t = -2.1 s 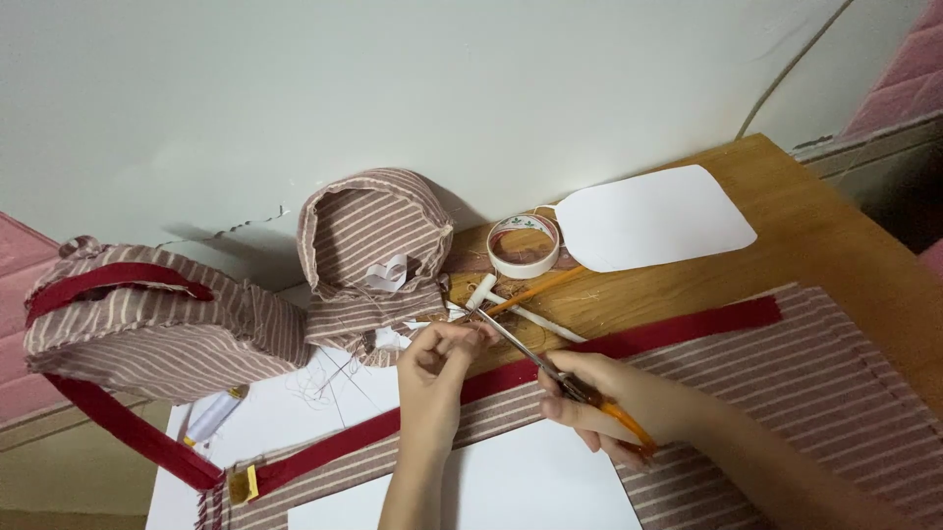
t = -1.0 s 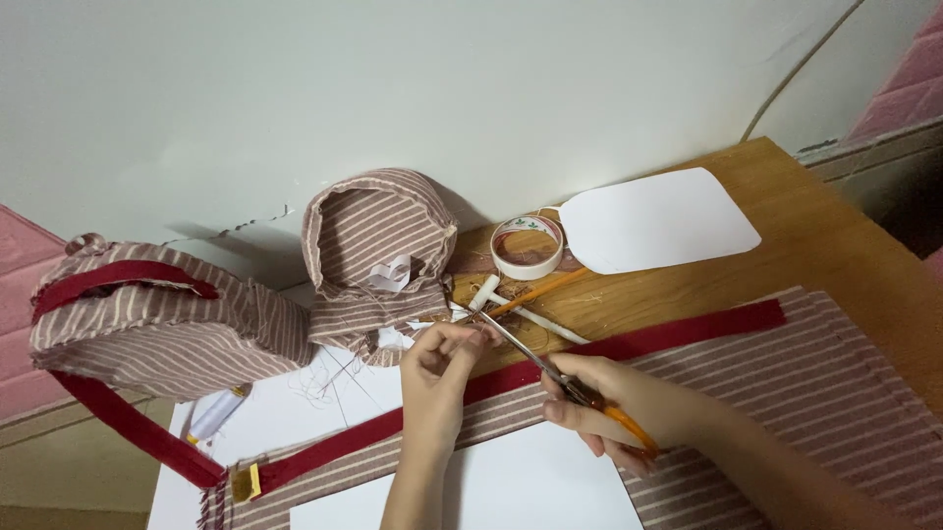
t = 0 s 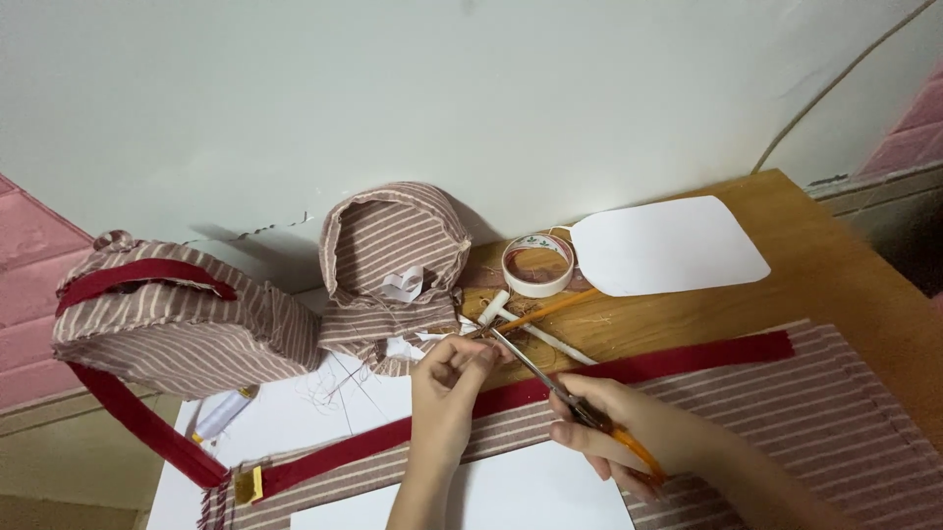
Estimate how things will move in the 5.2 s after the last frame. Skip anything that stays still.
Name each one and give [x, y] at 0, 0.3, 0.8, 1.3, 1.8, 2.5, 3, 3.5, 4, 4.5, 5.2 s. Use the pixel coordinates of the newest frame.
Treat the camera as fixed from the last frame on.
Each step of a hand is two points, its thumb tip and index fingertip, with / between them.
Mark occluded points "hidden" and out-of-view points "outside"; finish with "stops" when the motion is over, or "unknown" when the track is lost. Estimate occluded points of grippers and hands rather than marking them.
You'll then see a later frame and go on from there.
right hand: [541, 433]/[565, 429] [544, 434]/[572, 428] [545, 435]/[569, 433] [548, 431]/[573, 433] [548, 435]/[565, 433] [552, 428]/[574, 437] [551, 426]/[570, 438] [565, 423]/[554, 423] [553, 430]/[577, 438] [547, 432]/[575, 440] [558, 430]/[577, 439]

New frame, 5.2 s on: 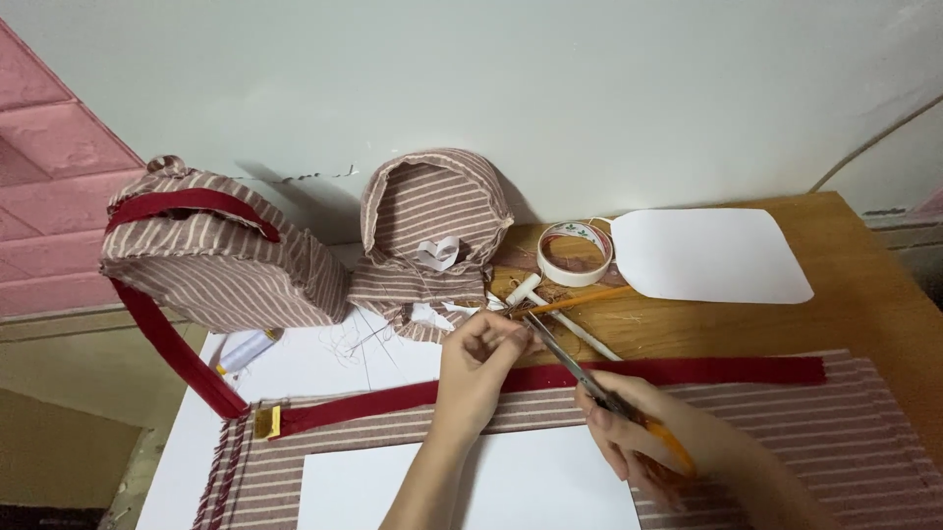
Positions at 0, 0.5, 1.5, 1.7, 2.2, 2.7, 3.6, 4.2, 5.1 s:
right hand: [578, 415]/[592, 426] [572, 415]/[594, 427] [568, 425]/[586, 424] [567, 419]/[589, 426] [567, 419]/[589, 427] [569, 421]/[590, 429] [567, 422]/[589, 428] [567, 427]/[593, 430] [565, 431]/[594, 430]

